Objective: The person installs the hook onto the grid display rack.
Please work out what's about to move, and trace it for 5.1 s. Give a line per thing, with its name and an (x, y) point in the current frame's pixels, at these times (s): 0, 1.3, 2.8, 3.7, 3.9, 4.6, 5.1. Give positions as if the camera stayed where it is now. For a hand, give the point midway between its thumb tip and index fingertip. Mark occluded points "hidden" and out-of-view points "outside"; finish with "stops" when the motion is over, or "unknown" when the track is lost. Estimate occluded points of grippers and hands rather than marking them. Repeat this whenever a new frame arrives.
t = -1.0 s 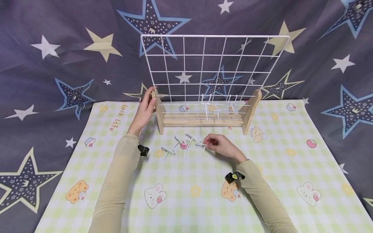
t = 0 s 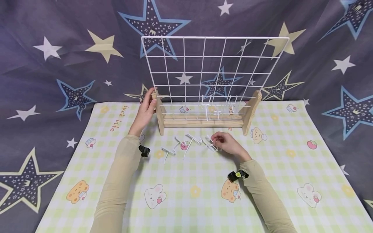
white wire hook: (210, 145) (215, 141) (232, 131) (241, 119) (244, 117) (250, 109) (253, 102)
right hand: (208, 141) (212, 138) (230, 127) (240, 118) (242, 115) (247, 107) (250, 100)

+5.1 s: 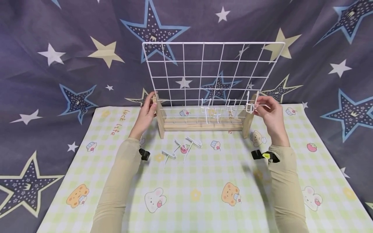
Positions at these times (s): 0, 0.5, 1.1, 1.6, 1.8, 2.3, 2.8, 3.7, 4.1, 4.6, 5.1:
white wire hook: (251, 105) (255, 98) (258, 90) (257, 86) stops
left hand: (152, 97) (152, 97) (152, 97) (152, 97) (152, 97) (152, 98) (152, 97) (148, 106) (156, 117) (180, 132) (190, 137)
right hand: (249, 103) (253, 96) (256, 88) (255, 85) (254, 88) (254, 94) stops

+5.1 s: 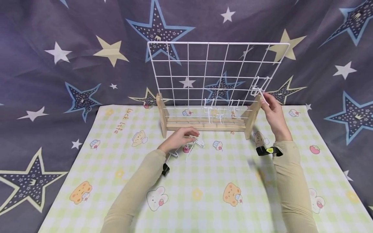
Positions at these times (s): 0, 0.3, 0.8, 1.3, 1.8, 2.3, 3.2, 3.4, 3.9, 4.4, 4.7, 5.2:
white wire hook: (194, 143) (195, 142) (194, 142) (192, 142) (190, 135) (190, 129) (189, 123) (190, 122) (191, 119) stops
left hand: (192, 136) (193, 138) (191, 139) (189, 136) (187, 131) (184, 124) (183, 119) (183, 117) (183, 114) (184, 113) (185, 113) (185, 116)

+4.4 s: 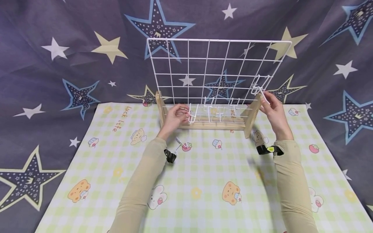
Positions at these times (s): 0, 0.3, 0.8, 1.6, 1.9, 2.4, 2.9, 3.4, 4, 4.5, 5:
left hand: (184, 112) (184, 112) (184, 115) (182, 120) (180, 125) (177, 133) (177, 140) (177, 141) (177, 141) (175, 139) (173, 134)

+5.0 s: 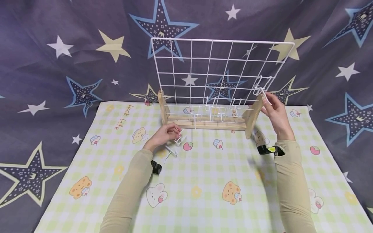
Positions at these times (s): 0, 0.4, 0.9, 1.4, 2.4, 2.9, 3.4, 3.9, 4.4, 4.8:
white wire hook: (179, 138) (180, 134) (181, 125) (181, 120) (181, 110) (181, 106) (182, 103) (184, 103) (185, 106) (186, 106)
left hand: (175, 133) (174, 130) (174, 123) (173, 117) (174, 108) (173, 104) (174, 101) (176, 102) (176, 104) (176, 106)

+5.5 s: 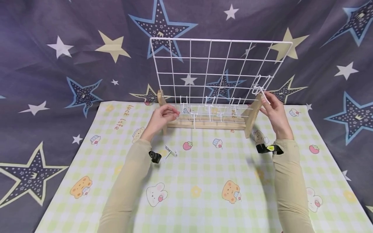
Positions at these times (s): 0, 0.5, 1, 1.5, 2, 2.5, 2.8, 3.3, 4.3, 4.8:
white wire hook: (170, 152) (170, 152) (170, 152) (172, 150) (171, 138) (172, 126) (170, 118) (169, 106) (167, 86) (164, 81)
left hand: (172, 114) (168, 137) (168, 147) (169, 148) (168, 135) (167, 123) (165, 114) (163, 103) (161, 85) (158, 80)

